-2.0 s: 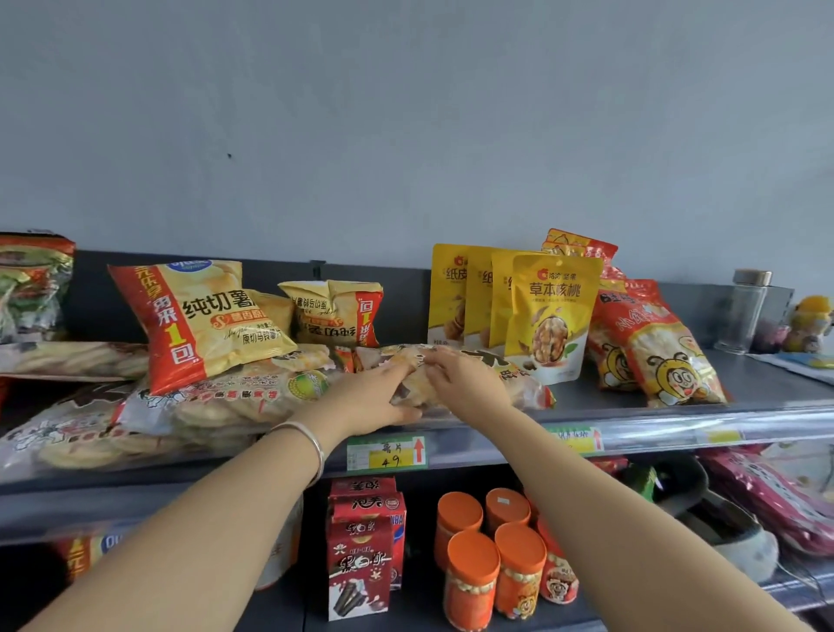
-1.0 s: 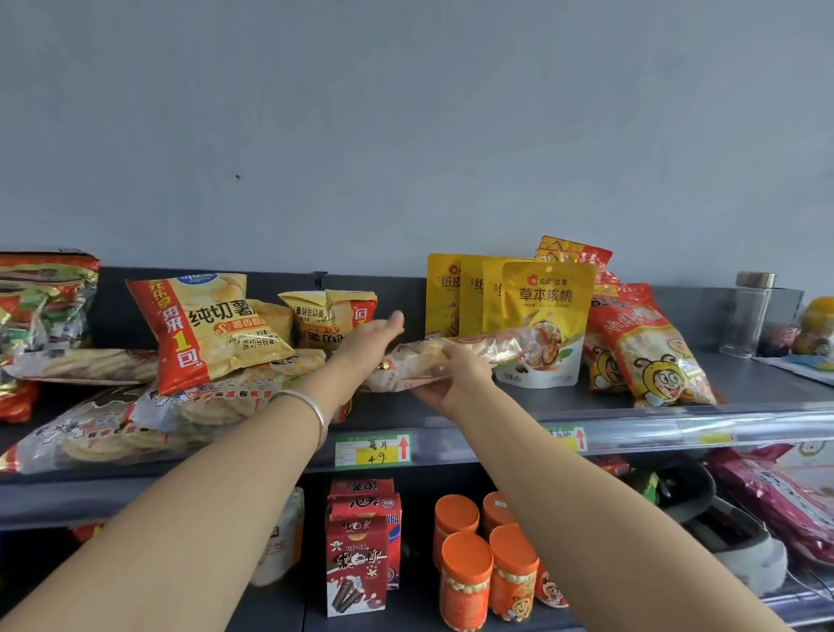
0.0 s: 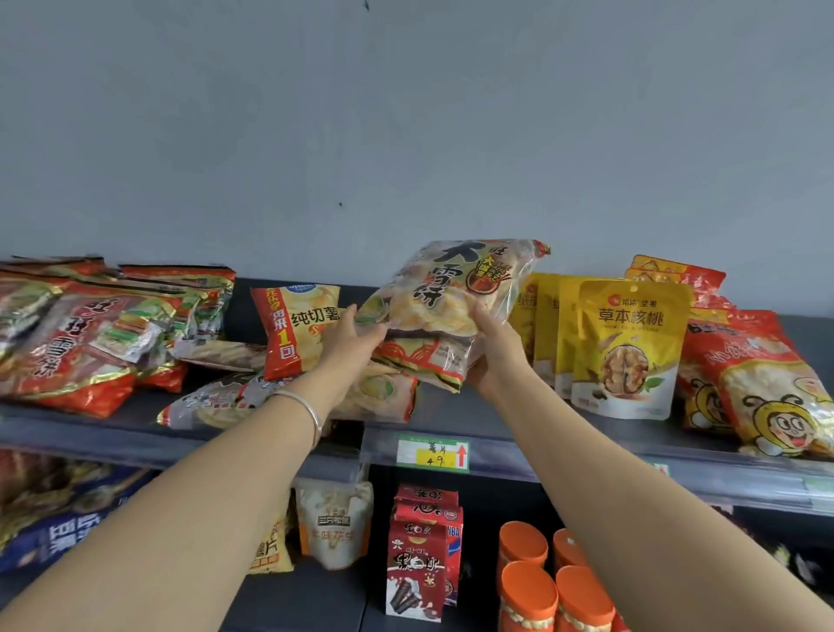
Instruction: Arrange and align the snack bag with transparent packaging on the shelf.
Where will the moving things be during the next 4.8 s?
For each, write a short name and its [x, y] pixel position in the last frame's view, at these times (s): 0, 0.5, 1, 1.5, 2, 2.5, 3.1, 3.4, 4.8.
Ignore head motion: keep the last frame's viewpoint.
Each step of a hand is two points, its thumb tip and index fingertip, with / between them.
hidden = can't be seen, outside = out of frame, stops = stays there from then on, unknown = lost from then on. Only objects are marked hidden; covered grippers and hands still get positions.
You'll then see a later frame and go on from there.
transparent rice cracker bag: [446, 308] [285, 275] [238, 286] [222, 313] [239, 332] [264, 352] [248, 343] [234, 343] [234, 343]
yellow and red potato chip bag: [300, 326] [300, 326] [300, 326] [300, 326] [300, 326] [300, 326] [212, 314] [247, 317] [457, 317]
left hand: [383, 318]/[354, 301] [219, 291]/[195, 281] [172, 304]/[158, 295] [164, 298]/[128, 293] [197, 316]/[177, 279] [233, 325]/[237, 321] [259, 303]/[265, 300] [297, 302]/[276, 290] [431, 326]/[429, 287]
right hand: [467, 304]/[467, 307] [285, 274]/[291, 281] [215, 278]/[224, 284] [195, 308]/[231, 279] [237, 313]/[244, 319] [255, 331]/[254, 336] [280, 284]/[292, 280] [323, 297]/[348, 308] [464, 309]/[518, 298]

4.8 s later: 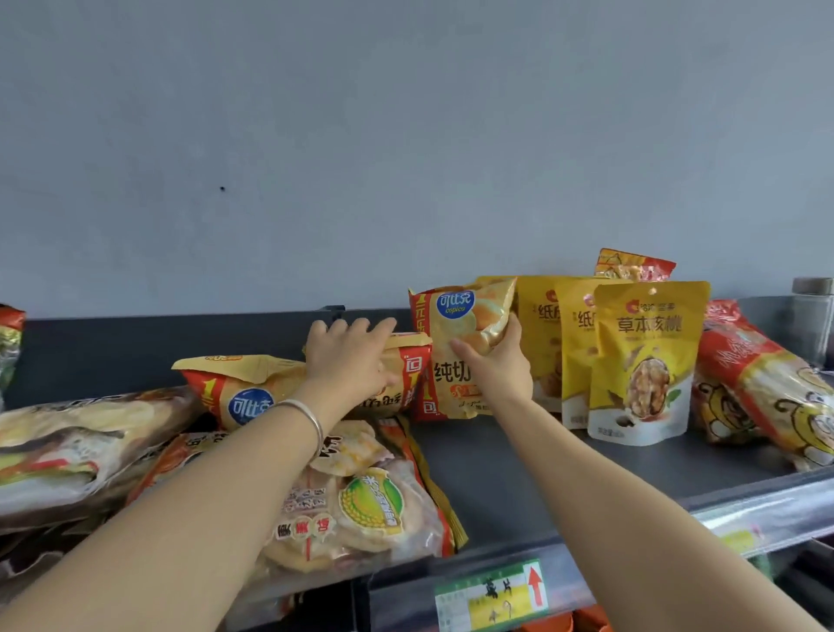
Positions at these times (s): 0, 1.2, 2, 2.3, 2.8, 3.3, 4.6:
yellow and red potato chip bag: [459, 352] [457, 344] [409, 361] [413, 356] [385, 357] stops
yellow and red potato chip bag: [380, 371] [363, 320] [270, 308] [274, 308] [359, 292] [488, 317] [458, 393]
left hand: [405, 364]/[391, 308] [352, 272]/[314, 266] [216, 318]/[185, 334] [221, 321]/[169, 330] [291, 301]/[228, 311] [388, 323]/[352, 306] [423, 386]/[383, 344]
right hand: [448, 335]/[509, 311] [459, 324]/[507, 316] [410, 346]/[425, 338] [411, 342]/[450, 323] [390, 304]/[381, 308] [472, 336]/[487, 318] [452, 396]/[471, 346]

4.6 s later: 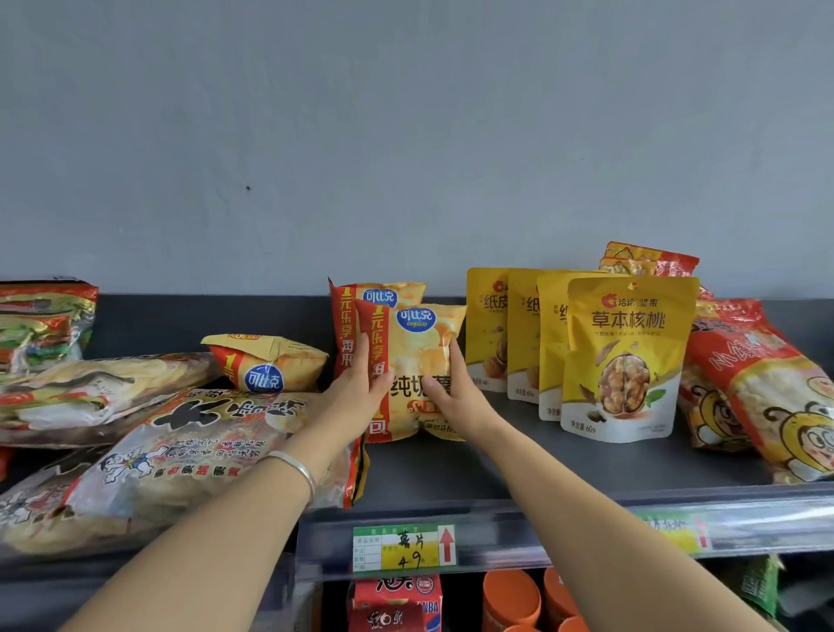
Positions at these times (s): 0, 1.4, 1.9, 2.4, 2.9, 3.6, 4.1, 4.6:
transparent rice cracker bag: [98, 388] [98, 388] [98, 388] [98, 388] [98, 388] [98, 388] [98, 388] [126, 382]
transparent rice cracker bag: [222, 450] [222, 450] [222, 450] [222, 450] [222, 450] [222, 450] [146, 484] [183, 464]
yellow and red potato chip bag: [410, 371] [374, 348] stops
yellow and red potato chip bag: [265, 364] [256, 362] [283, 316] [293, 265] [446, 368] [433, 397] [460, 396] [460, 396]
left hand: [392, 366]/[362, 326] [224, 344]/[233, 304] [261, 342]/[251, 280] [277, 272]/[231, 242] [438, 384]/[391, 310] [410, 398]/[384, 388] [282, 415]/[289, 407] [115, 409]/[128, 360]
right hand: [418, 377]/[446, 333] [245, 363]/[265, 329] [240, 295]/[270, 275] [318, 269]/[388, 225] [464, 348]/[508, 320] [463, 387]/[485, 358] [284, 422]/[288, 390] [138, 441]/[190, 455]

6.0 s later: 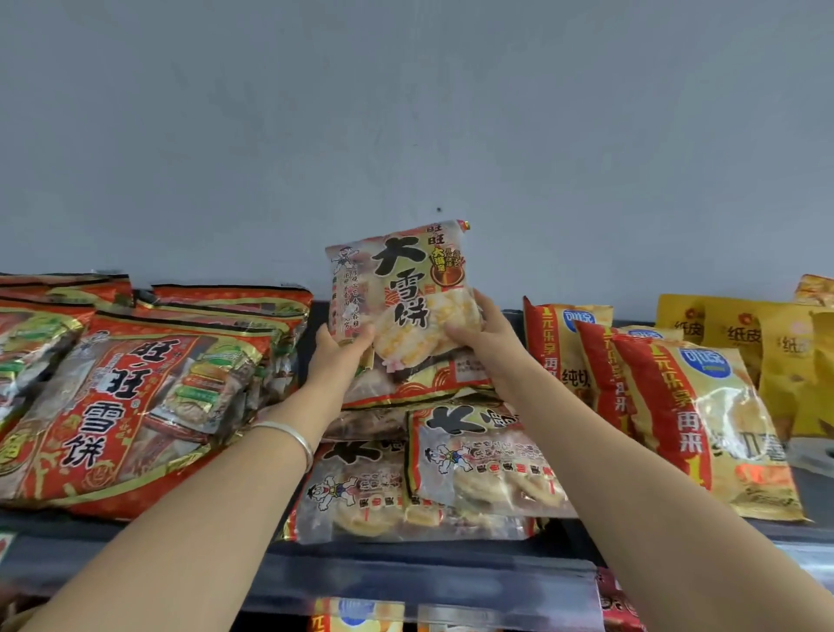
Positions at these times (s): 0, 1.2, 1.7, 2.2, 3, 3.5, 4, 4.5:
transparent rice cracker bag: [407, 313] [443, 350] [432, 352] [427, 350] [425, 367] [431, 361] [426, 353] [431, 352]
transparent rice cracker bag: [371, 421] [371, 421] [371, 421] [371, 421] [321, 419] [340, 411] stops
left hand: [373, 322]/[335, 322] [403, 335]/[388, 332] [392, 360]/[373, 345] [397, 364]/[388, 336] [378, 409]/[366, 379] [393, 387]/[382, 344] [394, 349]/[365, 300] [402, 362]/[383, 341]
right hand: [443, 327]/[462, 295] [464, 320]/[496, 328] [452, 331]/[491, 322] [467, 340]/[489, 324] [400, 369]/[404, 330] [425, 356]/[423, 319] [428, 343]/[425, 298] [410, 322]/[420, 284]

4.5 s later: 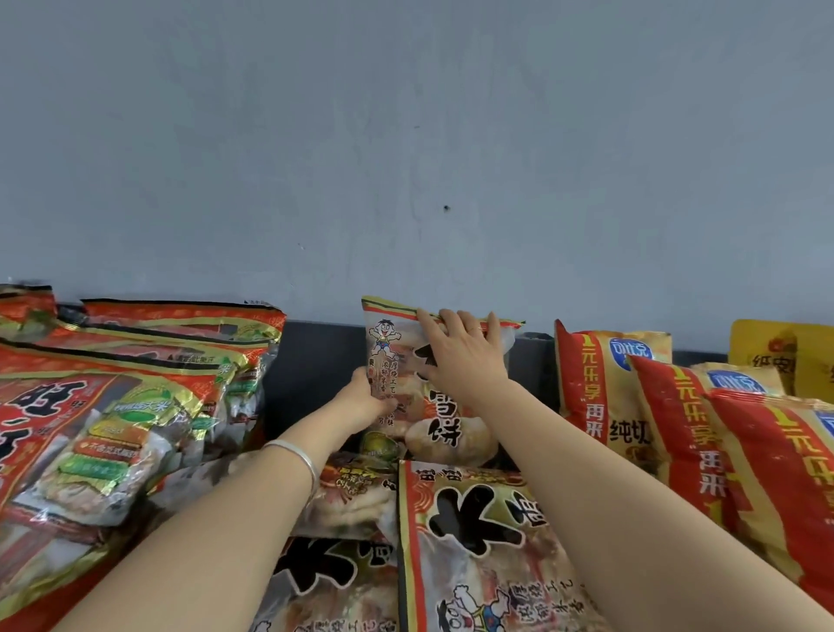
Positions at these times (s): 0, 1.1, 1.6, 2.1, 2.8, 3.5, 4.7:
transparent rice cracker bag: [434, 384] [440, 392] [402, 409] [421, 462] stops
transparent rice cracker bag: [495, 554] [495, 554] [495, 554] [512, 563] [528, 575] [515, 572] [523, 453]
transparent rice cracker bag: [326, 495] [318, 506] [263, 534] [171, 568] [233, 564] [236, 553] [335, 603]
left hand: [398, 402]/[374, 372] [369, 423]/[341, 399] [339, 445]/[342, 436] [385, 566]/[385, 461] [352, 556]/[376, 466] [367, 552]/[388, 470] outside/[510, 572]
right hand: [408, 352]/[421, 302] [419, 353]/[426, 302] [372, 419]/[363, 370] [417, 485]/[440, 444] outside/[517, 521] [563, 599]/[540, 555] [550, 483]/[570, 512]

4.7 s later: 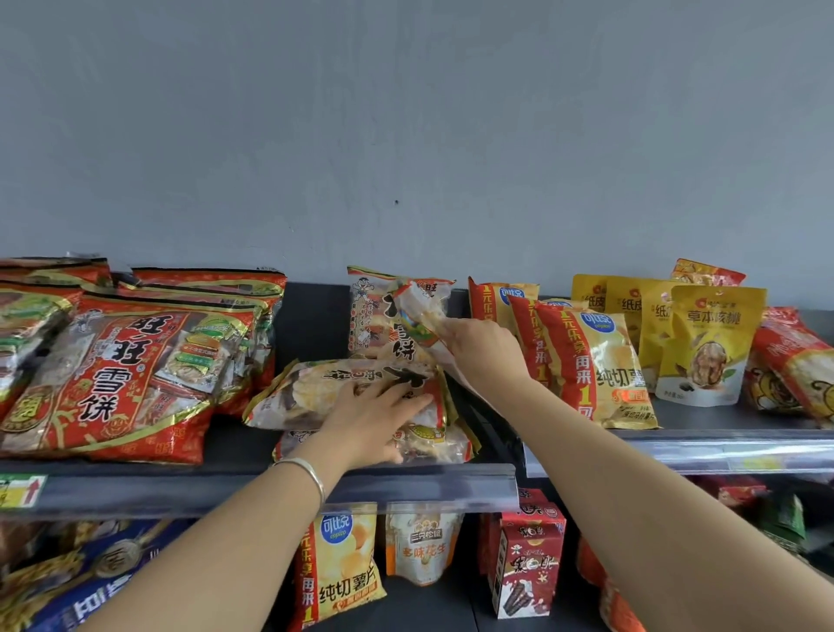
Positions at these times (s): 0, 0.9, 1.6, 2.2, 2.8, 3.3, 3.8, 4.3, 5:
transparent rice cracker bag: [437, 332] [435, 334] [447, 331] [402, 314] [409, 255] [401, 322] [405, 331] [397, 325] hidden
transparent rice cracker bag: [349, 395] [330, 389] [345, 396] [345, 396] [345, 396] [345, 396] [345, 396] [337, 398] [337, 331]
left hand: [404, 452]/[431, 386] [367, 409]/[397, 392] [464, 357]/[434, 305] [381, 298]/[369, 290] [373, 260]/[356, 243] [373, 322]/[350, 326] [368, 346]/[349, 350] [366, 366]/[358, 361] [349, 303]/[329, 259]
right hand: [445, 336]/[452, 346] [440, 336]/[449, 342] [461, 297]/[453, 316] [444, 291]/[466, 286] [441, 265]/[460, 260] [439, 319]/[448, 327] [437, 337]/[467, 326] [416, 367]/[430, 377] [420, 307]/[430, 280]

